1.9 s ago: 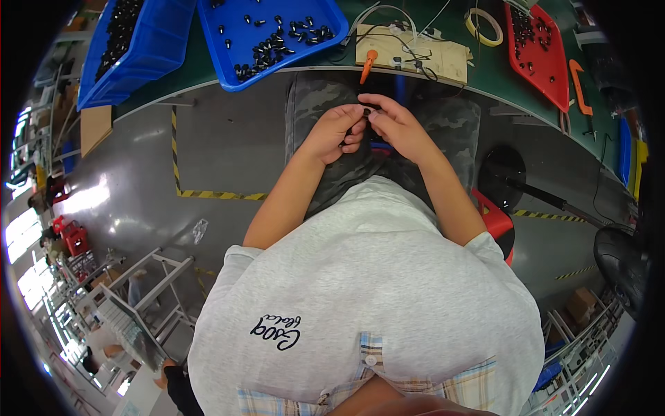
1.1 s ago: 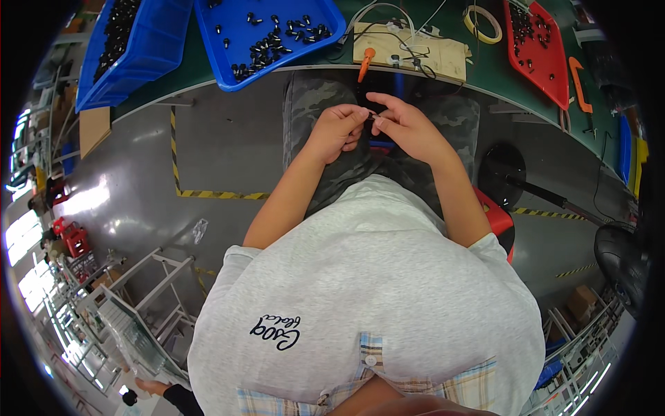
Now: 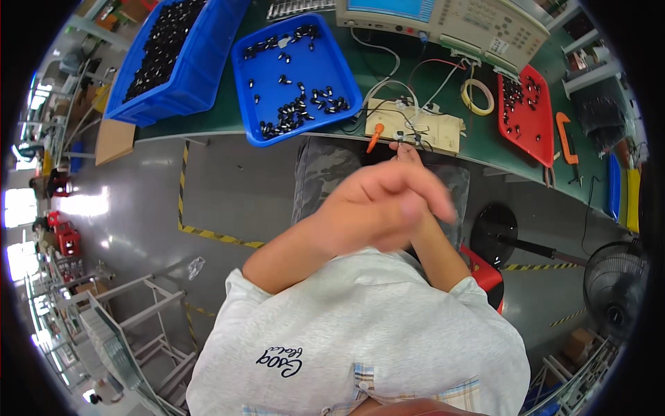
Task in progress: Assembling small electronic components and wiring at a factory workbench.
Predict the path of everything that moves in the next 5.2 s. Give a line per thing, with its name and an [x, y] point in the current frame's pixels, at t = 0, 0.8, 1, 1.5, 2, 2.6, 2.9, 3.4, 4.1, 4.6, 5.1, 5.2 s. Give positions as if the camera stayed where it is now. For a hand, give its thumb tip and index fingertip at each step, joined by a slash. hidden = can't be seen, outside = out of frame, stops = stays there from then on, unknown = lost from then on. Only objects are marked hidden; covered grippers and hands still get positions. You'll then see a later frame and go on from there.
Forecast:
small black electronic component: hidden hidden hidden hidden [368, 171] [357, 172] [356, 175] [357, 180] [399, 141] [398, 140] [397, 143] hidden
left hand: [420, 198]/[434, 216] [470, 317]/[480, 328] [373, 163]/[383, 163] [338, 154]/[358, 167] [356, 166]/[360, 182] [350, 166]/[362, 176] [347, 166]/[364, 172] [349, 168]/[365, 175] [347, 166]/[365, 169] stops
right hand: [402, 146]/[393, 146] [404, 152]/[393, 151] [387, 173]/[399, 157] [345, 201]/[346, 194] [363, 175]/[365, 170] [370, 179]/[364, 157] [365, 181]/[359, 158] [362, 185]/[354, 164] [399, 148]/[389, 148] [401, 145]/[390, 145] [402, 151]/[391, 149] [391, 160]/[390, 155]

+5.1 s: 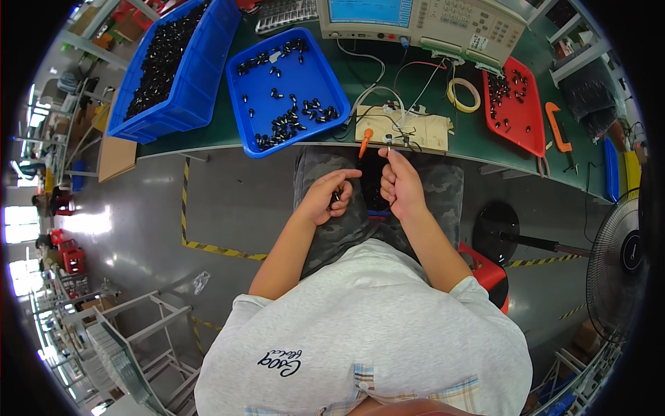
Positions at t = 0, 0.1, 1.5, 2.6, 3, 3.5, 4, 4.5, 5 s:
small black electronic component: hidden hidden [353, 181] [356, 181] [391, 145] [390, 144] hidden hidden hidden
handful of small black components: [336, 197] [336, 196] [335, 195] [337, 195] [338, 195] [338, 197] [337, 197] [351, 196] hidden
right hand: [394, 154]/[384, 153] [384, 164]/[383, 159] [359, 189]/[353, 169] [356, 186]/[349, 171] [392, 150]/[383, 150] [394, 147]/[383, 149] [385, 159]/[378, 160] [347, 201]/[346, 188] [361, 188]/[359, 177]

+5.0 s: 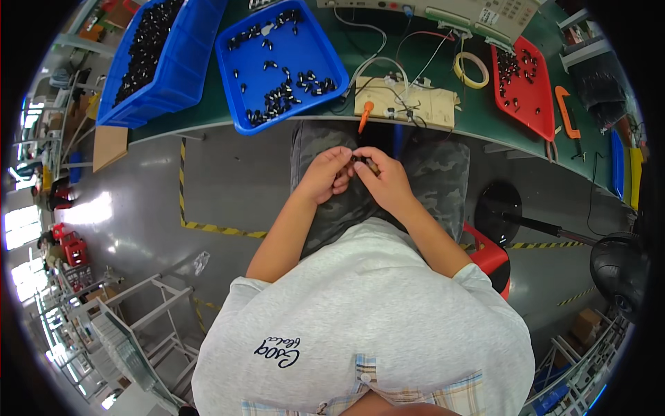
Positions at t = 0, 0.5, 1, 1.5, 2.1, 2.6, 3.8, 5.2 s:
small black electronic component: [362, 159] [358, 163] [364, 169] [392, 119] [391, 119] [387, 121] hidden hidden
left hand: [347, 151]/[350, 158] [349, 154]/[351, 162] [354, 157]/[353, 164] [357, 159]/[360, 161] [357, 159]/[360, 162] [346, 153]/[356, 159] [350, 156]/[355, 167] [349, 157]/[356, 156]
right hand: [361, 166]/[358, 155] [364, 169]/[362, 143] [367, 172]/[363, 146] [394, 127]/[385, 128] [396, 124]/[385, 123] [391, 130]/[381, 133] [357, 168]/[360, 161] [364, 167]/[350, 153]

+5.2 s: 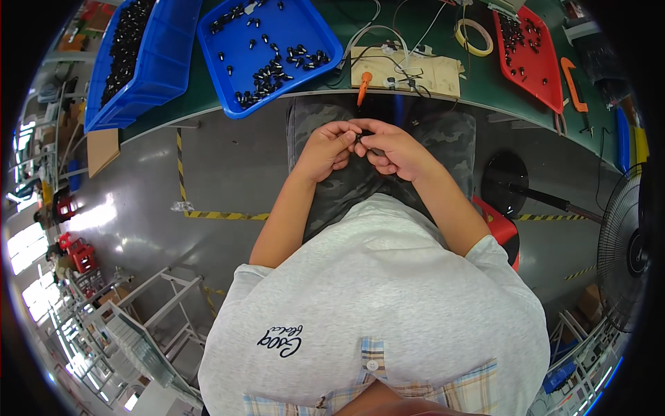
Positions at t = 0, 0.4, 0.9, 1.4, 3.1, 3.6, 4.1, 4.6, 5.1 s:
small black electronic component: [359, 137] [392, 90] [392, 92] [392, 90] [392, 90] [391, 87] hidden hidden hidden
left hand: [349, 131]/[357, 128] [355, 131]/[365, 121] [353, 130]/[364, 124] [353, 129]/[365, 124] [352, 127]/[365, 123] [352, 126]/[364, 121] [335, 116]/[362, 122] [313, 109]/[355, 114] [346, 121]/[361, 132]
right hand: [366, 140]/[350, 126] [393, 96]/[382, 97] [394, 99]/[384, 101] [391, 95]/[381, 100] [398, 92]/[386, 96] [397, 90]/[384, 96] [381, 122]/[391, 113] [342, 159]/[344, 150] [356, 138]/[360, 129]

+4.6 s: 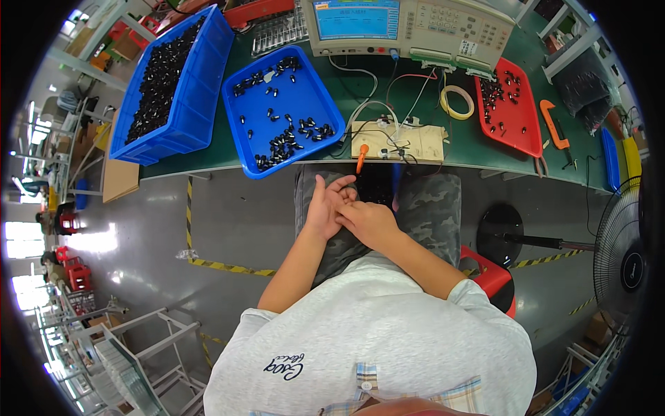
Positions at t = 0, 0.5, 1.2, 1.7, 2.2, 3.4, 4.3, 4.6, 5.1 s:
small black electronic component: hidden hidden [363, 198] [363, 198] [361, 198] [387, 158] [385, 157] [384, 157] hidden
left hand: [319, 174]/[355, 179] [347, 186]/[360, 195] [351, 192]/[359, 201] [351, 192]/[360, 199] [354, 190]/[358, 199] [349, 184]/[363, 194] unknown
right hand: [343, 220]/[344, 212] [355, 201]/[359, 193] [357, 202]/[358, 193] [359, 201]/[361, 191] [367, 203]/[359, 181] [387, 165]/[380, 166] [390, 162]/[380, 164] [389, 161]/[379, 163] [385, 178]/[379, 176]

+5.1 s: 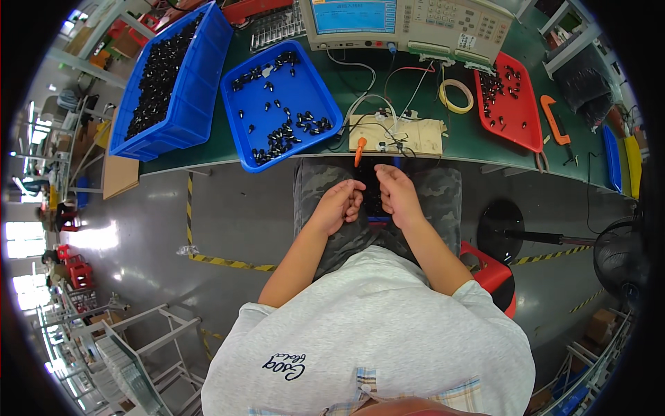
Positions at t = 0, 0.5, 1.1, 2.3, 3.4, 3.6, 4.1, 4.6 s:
small black electronic component: hidden hidden hidden [365, 192] [360, 188] [362, 189] [366, 192] [374, 176]
left hand: [350, 181]/[362, 189] [342, 172]/[362, 178] [346, 175]/[364, 179] [353, 184]/[364, 194] [353, 184]/[359, 192] [356, 185]/[361, 193] [362, 189]/[367, 188] [364, 187]/[374, 188]
right hand: [382, 172]/[377, 170] [350, 212]/[349, 202] [357, 215]/[361, 208] [360, 194]/[360, 186] [371, 192]/[361, 179] [372, 193]/[361, 177] [371, 194]/[364, 179] [382, 163]/[372, 164]

